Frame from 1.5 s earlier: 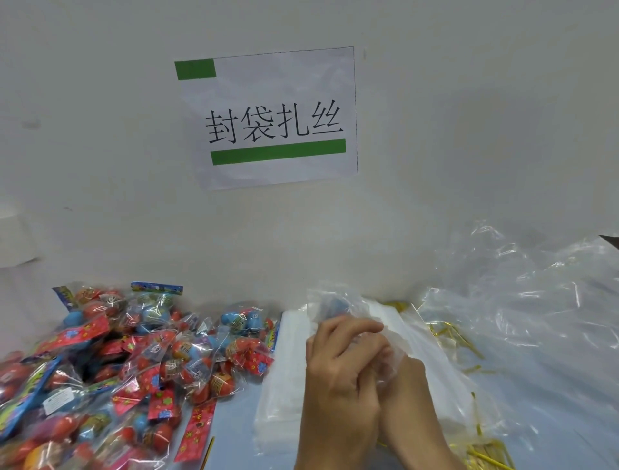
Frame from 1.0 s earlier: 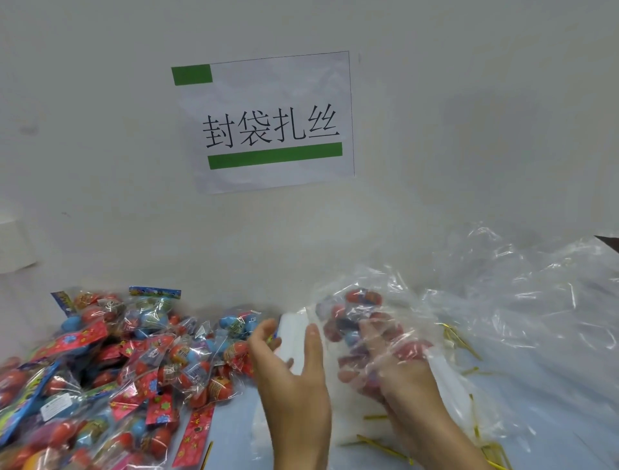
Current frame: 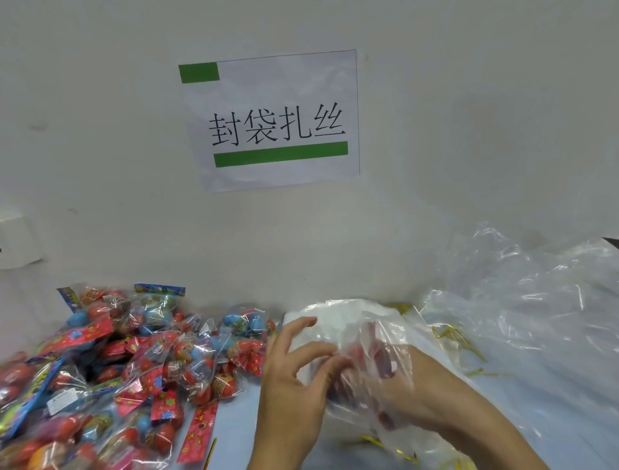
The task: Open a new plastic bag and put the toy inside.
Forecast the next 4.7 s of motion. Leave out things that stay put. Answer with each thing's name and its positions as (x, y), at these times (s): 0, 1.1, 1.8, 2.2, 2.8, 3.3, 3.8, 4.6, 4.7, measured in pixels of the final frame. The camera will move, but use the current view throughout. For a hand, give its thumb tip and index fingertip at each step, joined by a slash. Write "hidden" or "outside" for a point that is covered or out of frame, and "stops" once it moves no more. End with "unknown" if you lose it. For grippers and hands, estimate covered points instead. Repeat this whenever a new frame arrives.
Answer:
clear plastic bag: (363, 378) (324, 371) (358, 388) (396, 403) stops
bunch of toy egg packets: (360, 373) (319, 390) (343, 417) (330, 427) stops
toy egg packet with red header: (248, 355) (248, 355) (248, 355) (248, 355) (252, 359) (271, 332) (317, 331) (269, 318) (299, 319)
left hand: (348, 359)/(348, 355) (251, 330)/(268, 330) (288, 331)/(307, 344) (332, 341)/(351, 338) (260, 377)/(239, 341) (254, 340)/(255, 331) (319, 330)/(309, 328) (264, 330)/(263, 311) (308, 332)/(310, 310)
right hand: (337, 350)/(345, 384) (383, 355)/(357, 338) (414, 334)/(407, 314) (391, 265)/(370, 246) (314, 371)/(302, 341) (292, 378)/(308, 320) (324, 351)/(357, 303) (319, 343)/(322, 320) (313, 355)/(308, 315)

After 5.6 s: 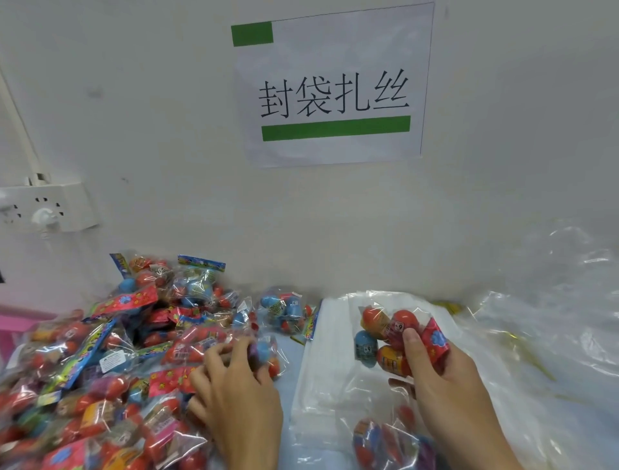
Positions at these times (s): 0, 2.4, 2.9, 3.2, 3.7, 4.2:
clear plastic bag: (387, 431) (387, 431) (419, 429) (373, 434) outside (361, 458)
bunch of toy egg packets: (389, 444) (389, 444) (415, 446) (346, 442) outside outside
toy egg packet with red header: (399, 341) (447, 328) (560, 304) (543, 312) (511, 331) (567, 339)
toy egg packet with barcode label: (253, 357) (394, 325) (521, 291) (501, 302) (470, 327) (524, 338)
left hand: (265, 359)/(251, 334) (322, 297)/(347, 291) (350, 392)/(347, 372) (294, 351)/(308, 340) (411, 397)/(386, 384) (357, 345)/(361, 357)
right hand: (408, 325)/(394, 338) (388, 308)/(396, 306) (513, 269)/(496, 272) (492, 279)/(488, 285) (460, 297)/(461, 289) (500, 286)/(475, 286)

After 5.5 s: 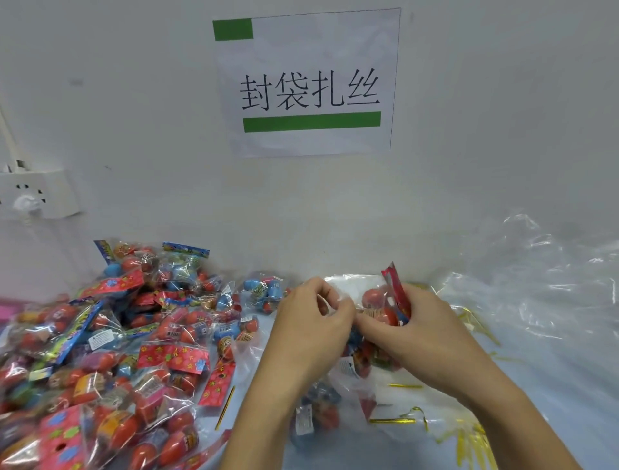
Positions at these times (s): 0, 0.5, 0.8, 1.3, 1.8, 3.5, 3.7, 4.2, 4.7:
clear plastic bag: (334, 392) (333, 397) (329, 395) (332, 393) (264, 361) hidden hidden hidden hidden
bunch of toy egg packets: (319, 409) (316, 413) (300, 418) (301, 420) (252, 388) hidden hidden hidden hidden
toy egg packet with red header: (380, 320) (377, 330) (379, 358) (370, 346) hidden hidden hidden hidden hidden
toy egg packet with barcode label: (359, 347) (360, 362) (356, 395) (350, 372) hidden hidden hidden hidden hidden
left hand: (344, 293)/(342, 308) (349, 285)/(345, 305) (339, 289)/(333, 317) (318, 323)/(317, 327) (373, 307)/(379, 320) unknown
right hand: (352, 314)/(368, 322) (352, 331)/(361, 331) (356, 378)/(350, 362) (356, 339)/(356, 337) (341, 342)/(344, 357) unknown

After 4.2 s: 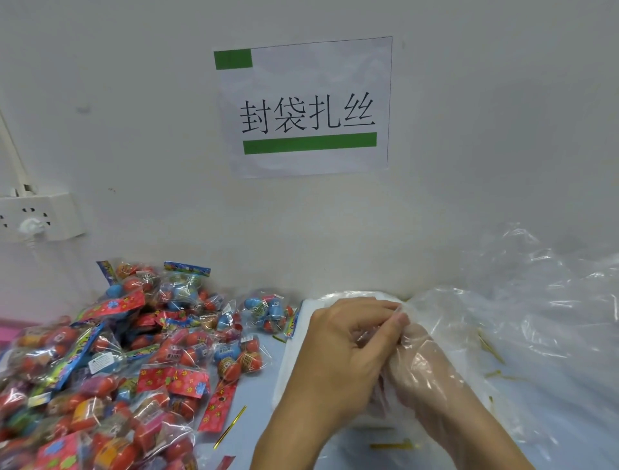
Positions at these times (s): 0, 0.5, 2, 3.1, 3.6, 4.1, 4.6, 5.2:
clear plastic bag: hidden hidden (345, 344) (331, 347) (337, 347) (346, 344) (351, 338) (335, 316)
bunch of toy egg packets: hidden hidden (345, 359) (343, 357) (351, 362) (357, 353) (367, 348) (344, 335)

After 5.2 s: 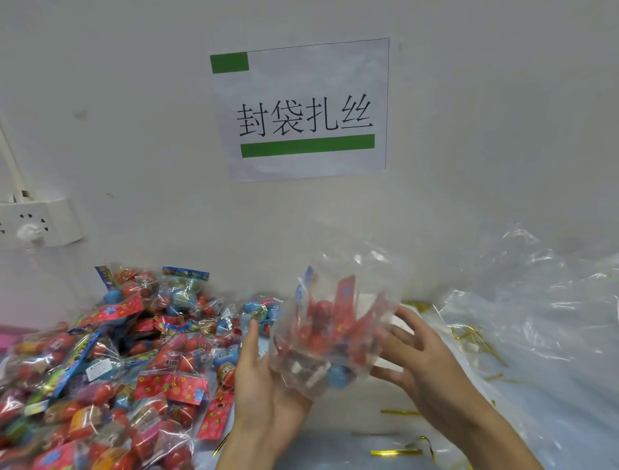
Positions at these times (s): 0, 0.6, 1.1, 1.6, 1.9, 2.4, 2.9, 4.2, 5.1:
clear plastic bag: (334, 320) (344, 333) (363, 360) (366, 377) (361, 376) (369, 378) (363, 363) (366, 354) (352, 358)
bunch of toy egg packets: (343, 339) (349, 342) (382, 360) (390, 382) (385, 381) (391, 369) (394, 358) (379, 380) (379, 353)
left hand: (266, 315)/(311, 313) (296, 318)/(352, 329) (314, 329)/(352, 340) (330, 339)/(359, 344) (327, 339)/(363, 348) (334, 340)/(366, 353) (321, 331)/(365, 342) (325, 333)/(361, 335) (340, 358)/(345, 339)
right hand: (362, 333)/(367, 305) (385, 306)/(370, 294) (417, 291)/(381, 301) (381, 338)/(408, 360) (391, 331)/(399, 345) (371, 346)/(393, 365) (399, 312)/(401, 332) (384, 287)/(394, 313) (377, 323)/(394, 351)

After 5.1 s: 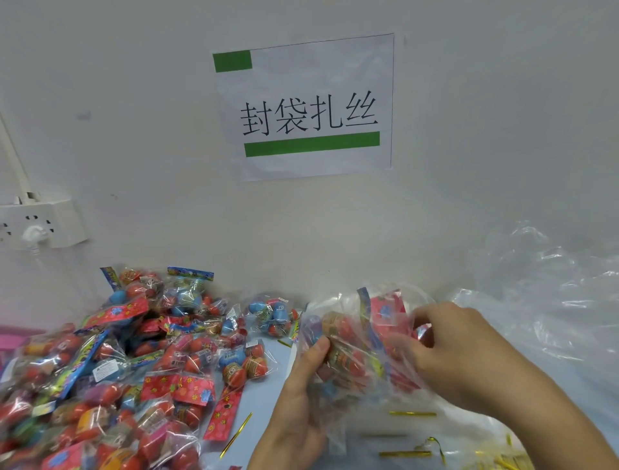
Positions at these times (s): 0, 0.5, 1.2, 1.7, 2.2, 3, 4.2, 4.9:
clear plastic bag: (360, 359) (373, 358) (316, 333) (342, 355) (349, 356) (349, 369) (333, 363) (356, 354)
bunch of toy egg packets: (387, 354) (399, 368) (331, 348) (352, 364) (358, 385) (362, 394) (336, 373) (358, 369)
left hand: (348, 359)/(352, 339) (350, 365)/(361, 336) (284, 315)/(336, 312) (320, 302)/(322, 297) (287, 272)/(319, 285) (290, 282)/(310, 290) (297, 272)/(300, 278) (350, 331)/(326, 285)
right hand: (385, 323)/(403, 351) (396, 329)/(426, 372) (370, 360)/(362, 302) (364, 350)/(361, 313) (399, 290)/(394, 306) (406, 289)/(404, 297) (308, 408)/(331, 290) (343, 343)/(350, 309)

